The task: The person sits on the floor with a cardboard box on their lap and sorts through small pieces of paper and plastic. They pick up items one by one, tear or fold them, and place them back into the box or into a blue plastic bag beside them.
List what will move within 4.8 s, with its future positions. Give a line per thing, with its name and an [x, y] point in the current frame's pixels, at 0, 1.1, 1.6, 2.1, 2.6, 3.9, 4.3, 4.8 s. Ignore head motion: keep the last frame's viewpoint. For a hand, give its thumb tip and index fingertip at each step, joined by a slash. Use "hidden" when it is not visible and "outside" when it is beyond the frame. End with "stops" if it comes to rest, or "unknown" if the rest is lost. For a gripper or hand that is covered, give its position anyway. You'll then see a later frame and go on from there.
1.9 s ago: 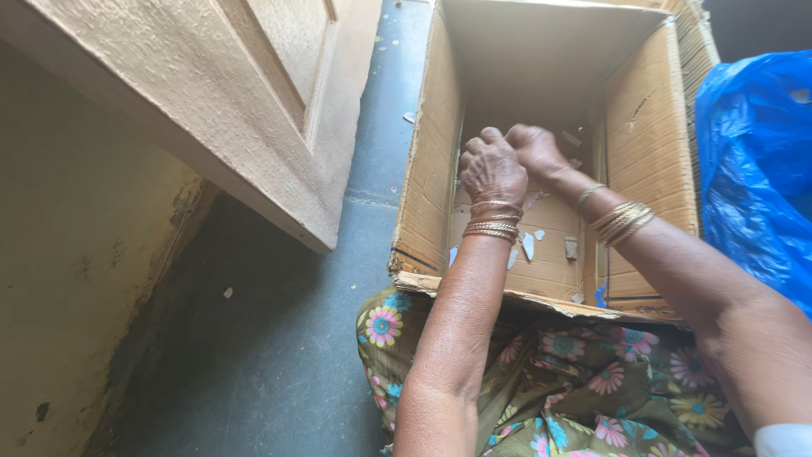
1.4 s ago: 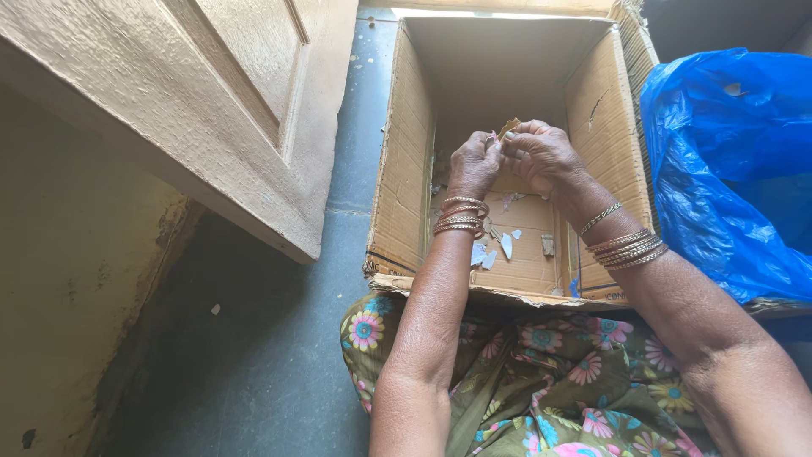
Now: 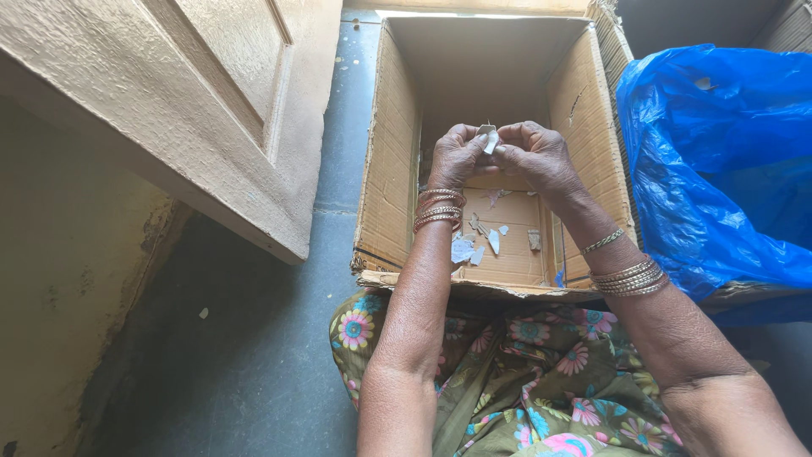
small brown and white cardboard scrap: [488, 138] [497, 142] [509, 151] [511, 149] hidden hidden hidden hidden
left hand: [486, 134]/[487, 136] [498, 141]/[496, 143] [510, 149]/[508, 148] [512, 150]/[510, 149] [461, 131]/[455, 127] [474, 131]/[469, 126] [474, 130]/[472, 124] [478, 127]/[475, 122]
right hand: [498, 147]/[496, 137] [547, 153]/[550, 135] [535, 145]/[536, 142] [522, 147]/[529, 145] [670, 116]/[669, 112] [463, 210]/[475, 205] [458, 280]/[461, 267] [483, 286]/[489, 264]

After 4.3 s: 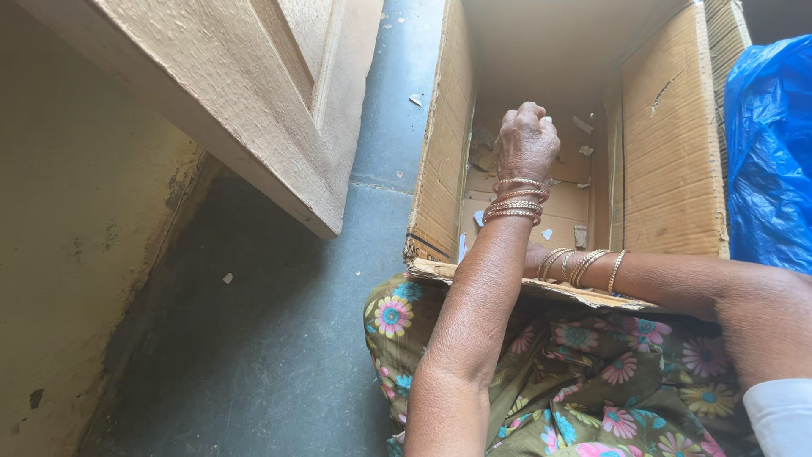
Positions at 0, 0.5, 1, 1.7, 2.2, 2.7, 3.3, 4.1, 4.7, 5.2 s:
red and white wrapper piece: hidden hidden hidden hidden [584, 106] [569, 106] [589, 122] [585, 139] [595, 149] [737, 47]
left hand: [545, 119]/[541, 111] [548, 116]/[544, 110] [549, 121]/[547, 115] [550, 123]/[546, 119] [506, 99]/[512, 128] [540, 113]/[543, 118] [568, 132]/[563, 136] [563, 144]/[550, 158] [578, 144]/[557, 158] [516, 102]/[538, 131]
right hand: [493, 275]/[496, 261] [525, 286]/[531, 262] [502, 282]/[502, 265] [492, 266]/[491, 259] [569, 109]/[573, 99] [568, 126]/[556, 115] [614, 99]/[613, 79] outside [618, 126]/[611, 122] [774, 80]/[771, 58]

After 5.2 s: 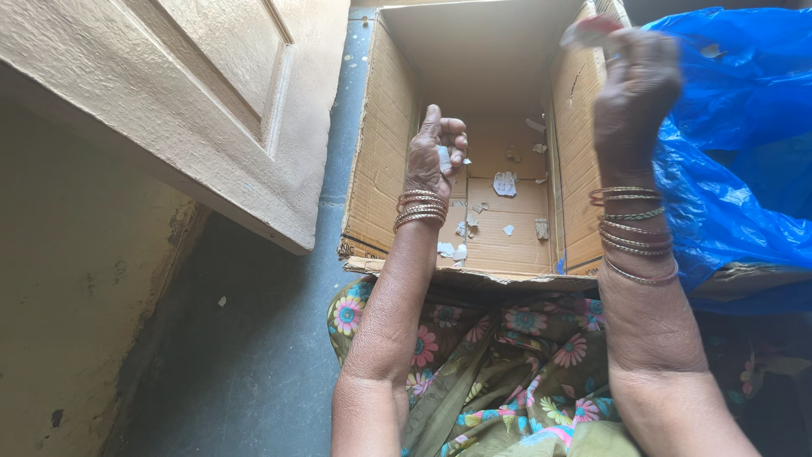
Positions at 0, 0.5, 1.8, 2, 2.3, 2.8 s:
left hand: [431, 106]/[456, 128] [411, 105]/[449, 121] [414, 101]/[462, 111] [410, 103]/[460, 107] [410, 105]/[446, 103] [415, 108]/[447, 108]
right hand: [628, 53]/[620, 36] [691, 42]/[728, 18] [458, 150]/[449, 138] [464, 139]/[461, 132] [451, 151]/[450, 133] [465, 145]/[464, 144]

